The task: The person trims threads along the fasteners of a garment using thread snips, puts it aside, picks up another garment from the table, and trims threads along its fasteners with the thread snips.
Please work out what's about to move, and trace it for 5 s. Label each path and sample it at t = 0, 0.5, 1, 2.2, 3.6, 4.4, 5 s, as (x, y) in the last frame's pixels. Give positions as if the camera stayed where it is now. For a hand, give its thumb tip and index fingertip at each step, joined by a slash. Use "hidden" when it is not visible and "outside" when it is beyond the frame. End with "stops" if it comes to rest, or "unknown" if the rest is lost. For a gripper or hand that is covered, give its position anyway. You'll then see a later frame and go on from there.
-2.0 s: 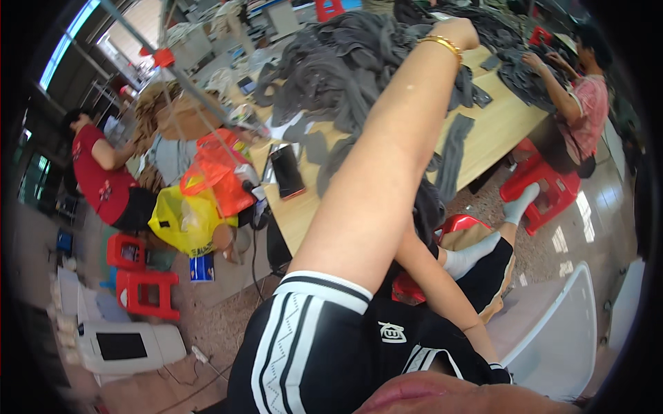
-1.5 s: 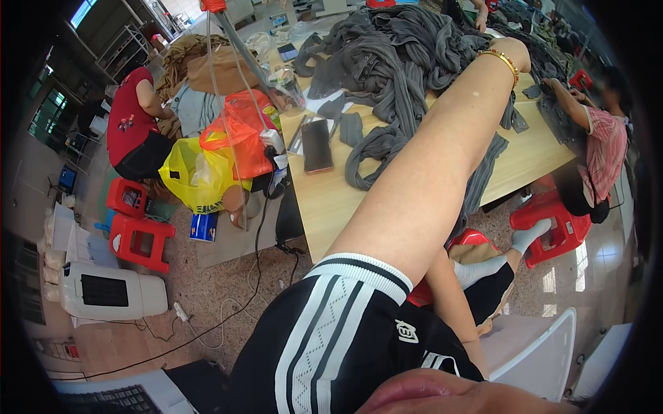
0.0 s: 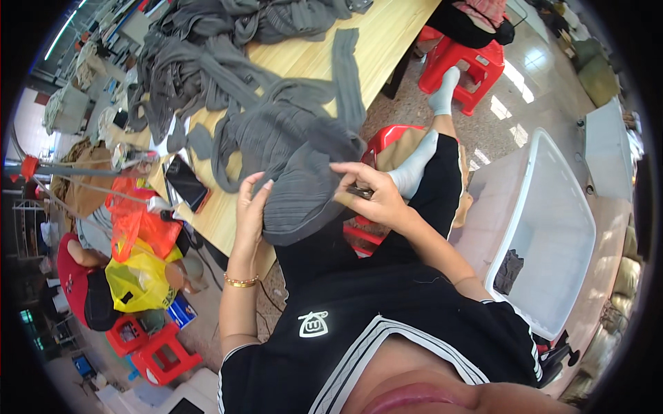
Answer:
gray ribbed garment with hook fasteners: (295, 166) (349, 185) (431, 190) (459, 210) hidden hidden hidden
gray ribbed garment with hook fasteners: (295, 19) (295, 19) (295, 19) (295, 19) (295, 19) (295, 19) outside
thread snips: (357, 190) (410, 189) (490, 189) hidden (447, 194) stops
left hand: (269, 184)/(266, 175) (287, 214)/(219, 68) (427, 236)/(438, 204) (443, 213)/(446, 185) outside (219, 20)/outside (272, 61)/(266, 61)
right hand: (340, 202)/(334, 166) (374, 170)/(367, 123) (436, 184)/(449, 128) (470, 228)/(466, 209) (438, 199)/(434, 187) (439, 200)/(436, 193) (436, 198)/(433, 193)

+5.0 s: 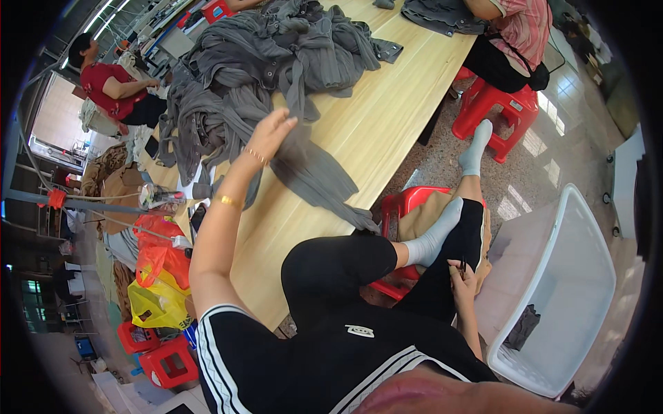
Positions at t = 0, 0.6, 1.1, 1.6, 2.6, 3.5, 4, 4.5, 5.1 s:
gray ribbed garment with hook fasteners: (323, 57) (334, 84) (345, 79) (326, 87) (369, 112) (318, 141) (330, 117) (282, 114) (302, 169)
left hand: (292, 121)/(287, 119) (265, 207)/(264, 194) (316, 72)/(313, 62) (279, 76)/(285, 70) (373, 117)/(342, 101) (232, 157)/(237, 143) (336, 112)/(332, 102) (157, 86)/(165, 54) (245, 183)/(238, 165)

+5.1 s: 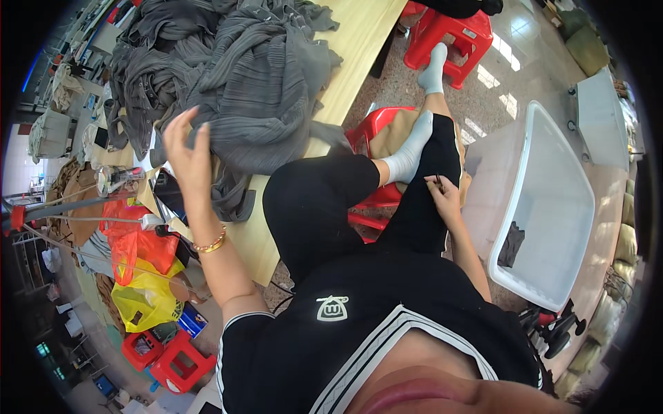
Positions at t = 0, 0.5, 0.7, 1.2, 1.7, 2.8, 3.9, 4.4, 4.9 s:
gray ribbed garment with hook fasteners: (264, 98) (268, 95) (248, 98) (292, 176) (254, 166) (225, 163) (277, 183) (264, 191) (266, 191)
thread snips: (438, 182) (437, 188) (441, 185) (413, 147) hidden (271, 106) (361, 151) (354, 183) (347, 195)
left hand: (205, 126)/(195, 109) (230, 47)/(225, 41) (144, 129)/(146, 95) (248, 172)/(243, 157) (341, 213)/(339, 203) (164, 186)/(180, 176) (241, 199)/(256, 189) (270, 212)/(260, 200) (279, 210)/(273, 203)
right hand: (429, 183)/(426, 179) (428, 187)/(425, 184) (430, 185)/(427, 182) (396, 150)/(386, 143) (284, 172)/(296, 159) (258, 127)/(245, 97) (346, 159)/(345, 153) (332, 194)/(323, 173) (342, 192)/(320, 185)

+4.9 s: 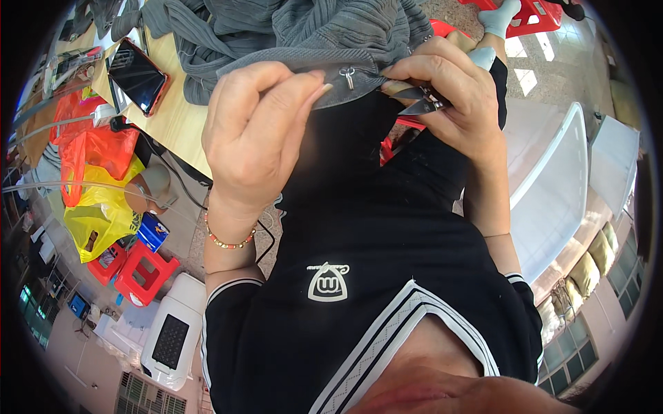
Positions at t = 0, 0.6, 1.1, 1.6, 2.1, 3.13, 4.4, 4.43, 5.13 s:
gray ribbed garment with hook fasteners: (316, 43) (301, 56) (300, 68) (308, 71) (304, 71) (313, 72) (310, 73) (310, 73) (319, 71)
thread snips: (425, 100) (363, 112) (347, 119) (347, 121) (338, 120) (342, 126) (331, 127) (331, 127) (356, 117)
left hand: (309, 89)/(307, 75) (290, 90)/(288, 82) (291, 96)/(289, 93) (292, 96)/(290, 95) (299, 97)/(291, 97) (301, 103)/(296, 103) (303, 102)/(298, 103) (303, 102)/(298, 103) (296, 100)/(296, 103)
right hand: (411, 92)/(392, 70) (364, 140)/(347, 84) (363, 144)/(346, 90) (364, 136)/(348, 96) (360, 133)/(343, 100) (368, 142)/(349, 106) (361, 144)/(335, 114) (361, 144)/(334, 113) (352, 134)/(327, 110)

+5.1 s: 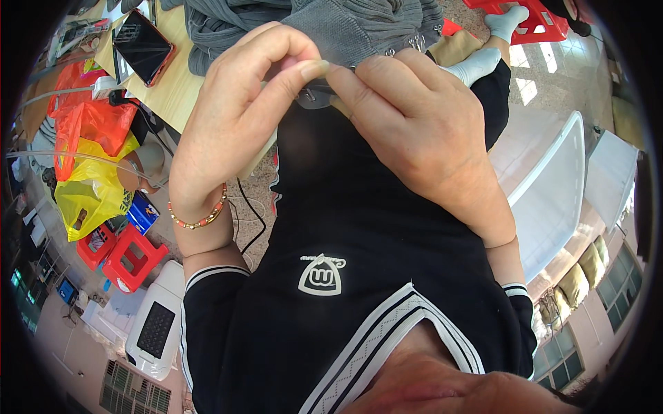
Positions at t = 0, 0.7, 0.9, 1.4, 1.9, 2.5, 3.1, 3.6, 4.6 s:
gray ribbed garment with hook fasteners: (337, 31) (339, 37) (333, 33) (328, 28) (353, 21) (350, 16) (355, 16) (348, 16) (346, 23)
thread snips: (366, 87) (389, 81) (377, 80) (344, 80) (421, 60) (400, 69) (395, 72) stops
left hand: (307, 66)/(305, 71) (304, 90)/(299, 87) (305, 89)/(299, 88) (305, 96)/(302, 94) (333, 85)/(340, 49) (333, 79)/(342, 48) (327, 63)/(326, 53) (322, 67)/(333, 50) (316, 75)/(317, 66)
right hand: (360, 105)/(339, 75) (391, 99)/(388, 54) (380, 95)/(372, 52) (369, 94)/(357, 58) (408, 78)/(411, 37) (392, 87)/(390, 51) (391, 87)/(390, 51) (389, 84)/(390, 49) (385, 90)/(389, 53)

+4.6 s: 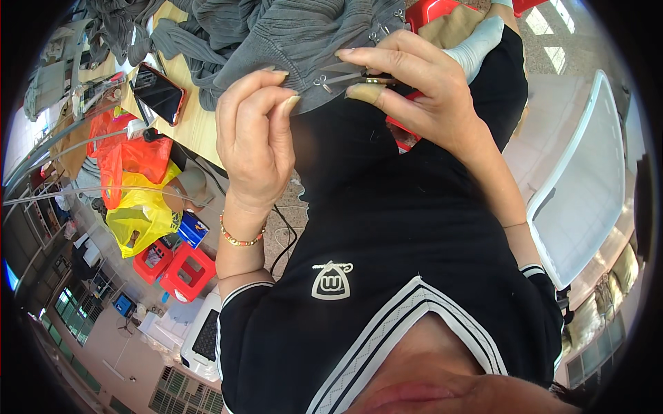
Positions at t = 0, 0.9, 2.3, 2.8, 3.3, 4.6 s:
gray ribbed garment with hook fasteners: (300, 43) (307, 43) (298, 51) (289, 54) (283, 51) (311, 8)
thread snips: (365, 76) (335, 88) (349, 78) (340, 71) (316, 81) (396, 53)
left hand: (290, 98)/(285, 92) (307, 114)/(290, 97) (291, 100)/(277, 86) (278, 96)/(268, 90) (276, 94)/(263, 89) (332, 68)/(330, 49)
right hand: (362, 92)/(348, 58) (353, 100)/(339, 72) (352, 99)/(331, 61) (354, 89)/(325, 55) (344, 89)/(310, 61) (400, 73)/(392, 37)

